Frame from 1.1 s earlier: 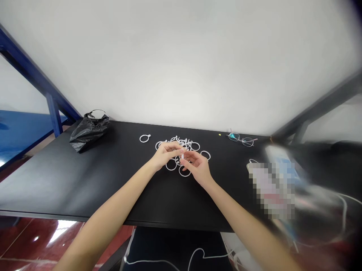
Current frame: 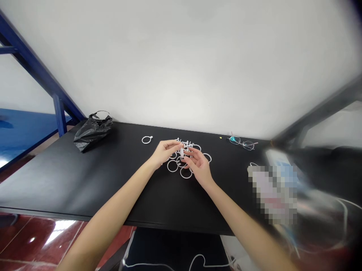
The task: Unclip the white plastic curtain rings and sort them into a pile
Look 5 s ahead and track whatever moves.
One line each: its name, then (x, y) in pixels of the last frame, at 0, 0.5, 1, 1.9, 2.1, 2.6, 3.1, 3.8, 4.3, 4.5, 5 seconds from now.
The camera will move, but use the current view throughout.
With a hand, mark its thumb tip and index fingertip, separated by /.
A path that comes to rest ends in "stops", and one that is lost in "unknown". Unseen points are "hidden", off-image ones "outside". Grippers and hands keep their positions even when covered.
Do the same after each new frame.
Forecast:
white plastic curtain ring: (182, 152) (143, 142) (143, 146) stops
white plastic curtain ring: hidden hidden hidden (167, 143) (170, 145) (181, 152) (185, 157) (183, 161) (182, 164) (182, 164) (176, 158)
left hand: (182, 145)/(182, 145) (148, 136)/(146, 137) (161, 142)/(163, 142) (170, 138)/(168, 138) (174, 140)/(172, 140) (181, 150)/(181, 150) (186, 150)/(187, 156) (182, 152)/(183, 164) (178, 151)/(183, 163) (179, 151)/(183, 164) (172, 144)/(176, 155)
right hand: (185, 157)/(188, 149) (190, 155)/(191, 151) (190, 154)/(190, 152) (190, 154)/(190, 153) (190, 154)/(190, 154) (184, 160)/(185, 156) (185, 160)/(187, 161) (184, 164)/(186, 173) (185, 166)/(186, 174) (185, 167)/(186, 175) (188, 165)/(188, 170)

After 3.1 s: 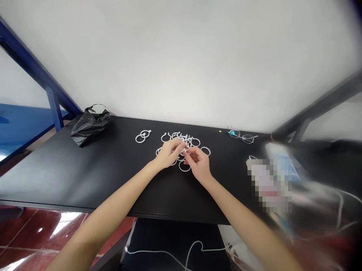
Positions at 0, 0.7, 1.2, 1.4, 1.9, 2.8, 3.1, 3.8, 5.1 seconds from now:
white plastic curtain ring: (184, 150) (181, 154) (180, 157) (181, 157) (174, 151) (140, 136) (139, 136) stops
white plastic curtain ring: (166, 138) (166, 138) (166, 138) (166, 138) (166, 138) (166, 138) (166, 138) (166, 138) (179, 146)
left hand: (184, 143)/(186, 149) (180, 145)/(182, 157) (177, 145)/(182, 156) (177, 144)/(182, 157) (170, 137)/(175, 149) (151, 134)/(146, 135) (154, 133)/(149, 133) (166, 142)/(163, 143) (178, 139)/(175, 143)
right hand: (183, 153)/(186, 154) (183, 158)/(185, 166) (183, 159)/(184, 167) (184, 160)/(185, 168) (187, 158)/(187, 164) (191, 154)/(186, 151) stops

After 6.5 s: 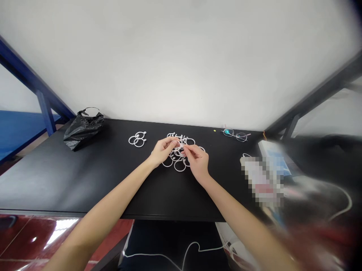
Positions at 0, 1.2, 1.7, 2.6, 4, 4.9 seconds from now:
white plastic curtain ring: (180, 146) (141, 134) (136, 134) (139, 135) stops
left hand: (180, 143)/(181, 141) (145, 130)/(145, 130) (138, 129)/(137, 128) (141, 134)/(142, 133) (162, 144)/(165, 142) (166, 148)/(167, 146)
right hand: (185, 148)/(182, 147) (181, 154)/(177, 154) stops

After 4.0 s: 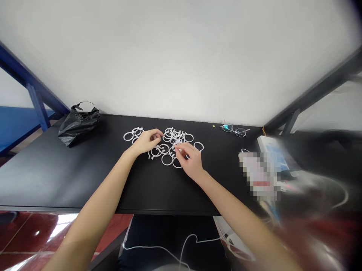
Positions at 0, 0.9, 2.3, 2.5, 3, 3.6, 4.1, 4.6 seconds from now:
white plastic curtain ring: hidden hidden (160, 148) (160, 148) (160, 146) (163, 146) (164, 147) (164, 142)
left hand: (159, 139)/(163, 138) (163, 143)/(164, 142) (163, 143)/(165, 142) (167, 148)/(166, 143) (167, 153)/(167, 146) (168, 150)/(166, 145) (169, 146)/(167, 145) (169, 143)/(166, 145)
right hand: (178, 150)/(173, 150) (178, 150)/(173, 149) (177, 151)/(173, 150) (176, 152)/(171, 152) (177, 151)/(173, 150) (172, 156)/(167, 156) (173, 154)/(169, 155) (173, 153)/(169, 152)

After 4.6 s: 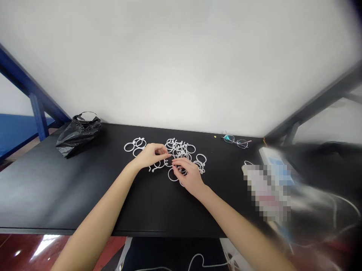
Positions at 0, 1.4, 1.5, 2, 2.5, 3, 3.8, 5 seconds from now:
white plastic curtain ring: (166, 154) (183, 157) (184, 157) (185, 160) (184, 160) (183, 157) (152, 147) (152, 148)
white plastic curtain ring: hidden hidden hidden hidden hidden hidden (161, 162) (172, 158)
left hand: (172, 155)/(168, 157) (183, 156)/(186, 154) (184, 157)/(187, 154) (183, 157)/(184, 156) (184, 158)/(182, 159) (180, 153)/(179, 153) (160, 148)/(161, 145) (174, 153)/(175, 152)
right hand: (175, 167)/(171, 166) (182, 161)/(184, 145) (183, 161)/(185, 145) (178, 163)/(183, 156) (176, 166)/(182, 160) (178, 162)/(182, 150) (183, 159)/(182, 154) (179, 163)/(175, 160)

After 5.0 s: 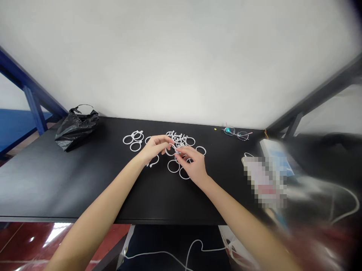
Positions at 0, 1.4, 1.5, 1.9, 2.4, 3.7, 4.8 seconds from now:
white plastic curtain ring: (171, 150) (158, 135) (152, 134) (145, 137) hidden (146, 140) (146, 140)
white plastic curtain ring: (153, 160) (153, 160) (153, 160) (153, 160) (153, 160) (170, 154) (176, 151)
left hand: (172, 145)/(174, 145) (161, 132)/(162, 141) (156, 129)/(154, 138) (153, 136)/(145, 137) (154, 138)/(156, 132) (172, 151)/(171, 149) (176, 147)/(175, 153)
right hand: (178, 155)/(174, 152) (184, 147)/(180, 147) (186, 146)/(180, 148) (185, 147)/(180, 152) (180, 151)/(177, 155) (176, 155)/(175, 151) (179, 149)/(180, 150)

